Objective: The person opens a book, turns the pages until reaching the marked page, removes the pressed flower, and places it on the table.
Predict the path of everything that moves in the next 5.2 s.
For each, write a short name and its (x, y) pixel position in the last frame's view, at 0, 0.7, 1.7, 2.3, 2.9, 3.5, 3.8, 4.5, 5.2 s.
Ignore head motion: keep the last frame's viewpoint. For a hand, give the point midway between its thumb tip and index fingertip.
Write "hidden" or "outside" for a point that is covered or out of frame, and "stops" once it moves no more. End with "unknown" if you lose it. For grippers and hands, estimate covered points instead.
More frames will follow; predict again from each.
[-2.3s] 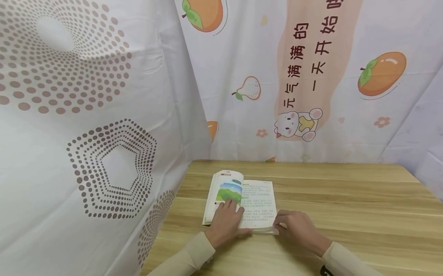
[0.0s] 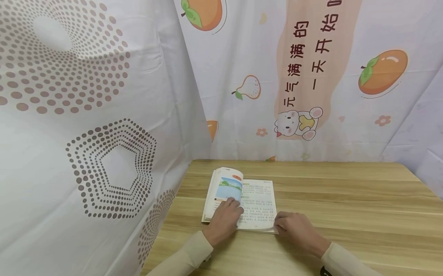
left hand: (236, 216) (243, 221) (235, 199) (235, 214) (245, 227) (240, 216) (238, 204) (231, 202) (241, 219)
right hand: (277, 230) (272, 220) (276, 229) (276, 230) (275, 229) (273, 217) (273, 227) stops

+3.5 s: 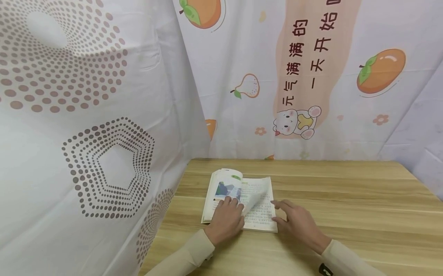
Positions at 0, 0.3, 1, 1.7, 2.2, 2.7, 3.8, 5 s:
left hand: (239, 215) (237, 203) (230, 201) (239, 218) (242, 225) (238, 212) stops
right hand: (272, 215) (272, 226) (273, 230) (274, 228) (273, 227) (272, 218) (273, 230) (271, 214)

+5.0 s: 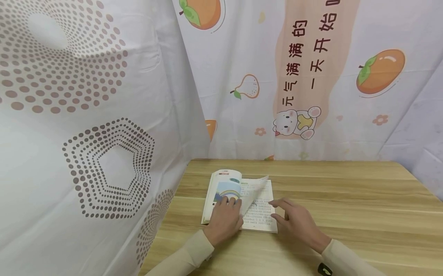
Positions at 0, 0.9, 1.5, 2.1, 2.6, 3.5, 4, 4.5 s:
dried pressed flower: (254, 205) (254, 205) (254, 205) (248, 199) stops
left hand: (239, 210) (229, 208) stops
right hand: (271, 215) (271, 217) (259, 212) (258, 209) (254, 208) (258, 208) (255, 206) (255, 206)

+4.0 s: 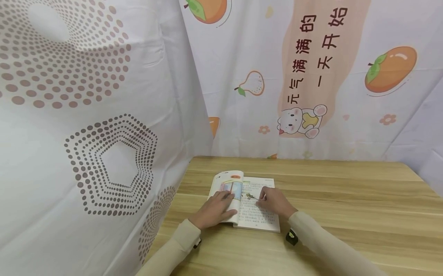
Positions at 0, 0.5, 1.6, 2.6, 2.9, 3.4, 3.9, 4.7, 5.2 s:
dried pressed flower: (251, 197) (250, 199) (256, 197) (262, 196) (265, 195) (271, 195) (277, 195) (287, 197) (291, 200)
right hand: (258, 205) (258, 205) (262, 203) (269, 202) (273, 201) (281, 203) (287, 202) (295, 205) (300, 207)

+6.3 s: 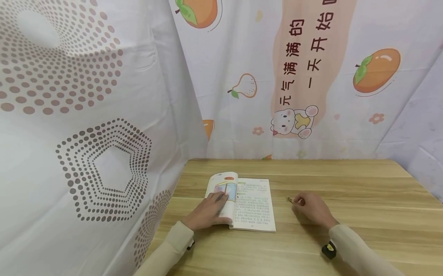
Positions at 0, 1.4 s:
illustrated paperback book: (237, 202) (246, 201)
left hand: (228, 210) (231, 200)
right hand: (293, 208) (277, 234)

